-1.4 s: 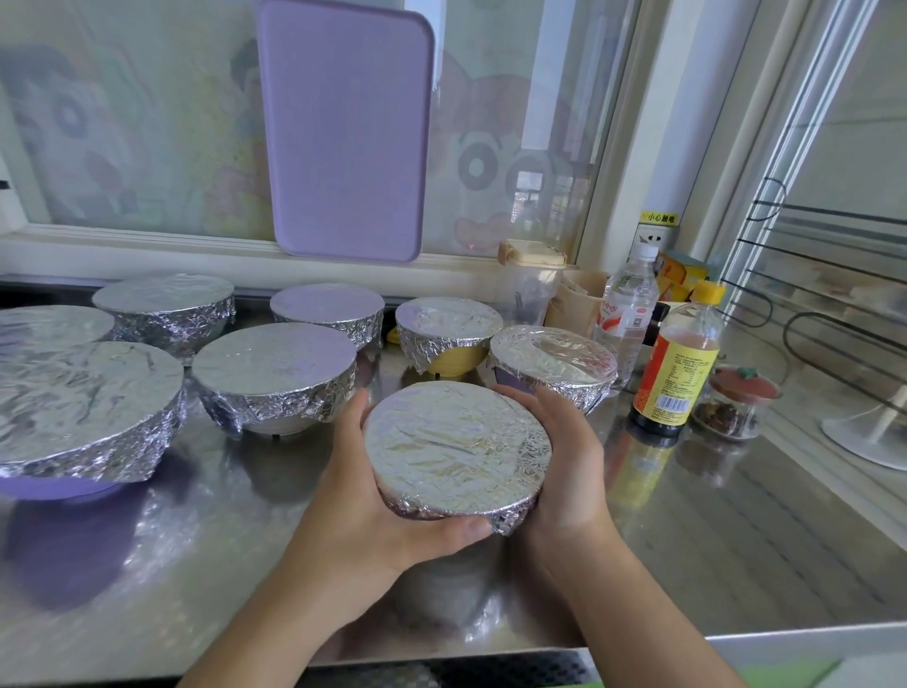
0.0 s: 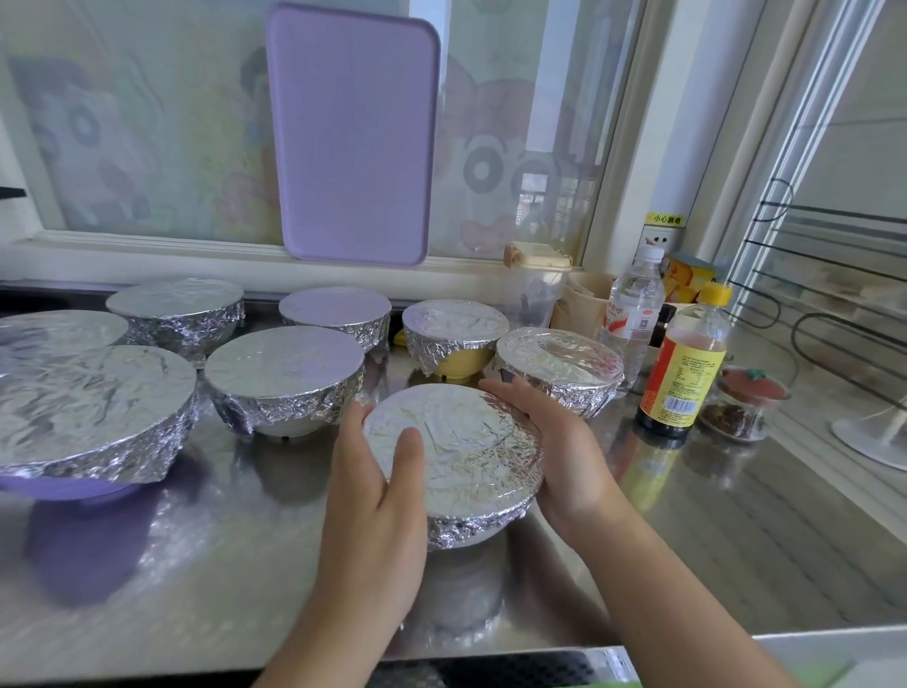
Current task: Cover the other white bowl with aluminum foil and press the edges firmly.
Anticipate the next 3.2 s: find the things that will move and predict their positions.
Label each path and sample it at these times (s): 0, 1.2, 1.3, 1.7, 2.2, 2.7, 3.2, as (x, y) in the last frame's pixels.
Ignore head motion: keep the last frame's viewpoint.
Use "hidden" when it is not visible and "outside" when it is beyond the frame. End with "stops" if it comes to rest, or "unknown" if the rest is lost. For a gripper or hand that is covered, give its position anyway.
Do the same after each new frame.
white bowl covered with aluminum foil: (453, 462) (452, 458) (452, 458) (446, 458) (446, 451) (453, 447) (452, 429)

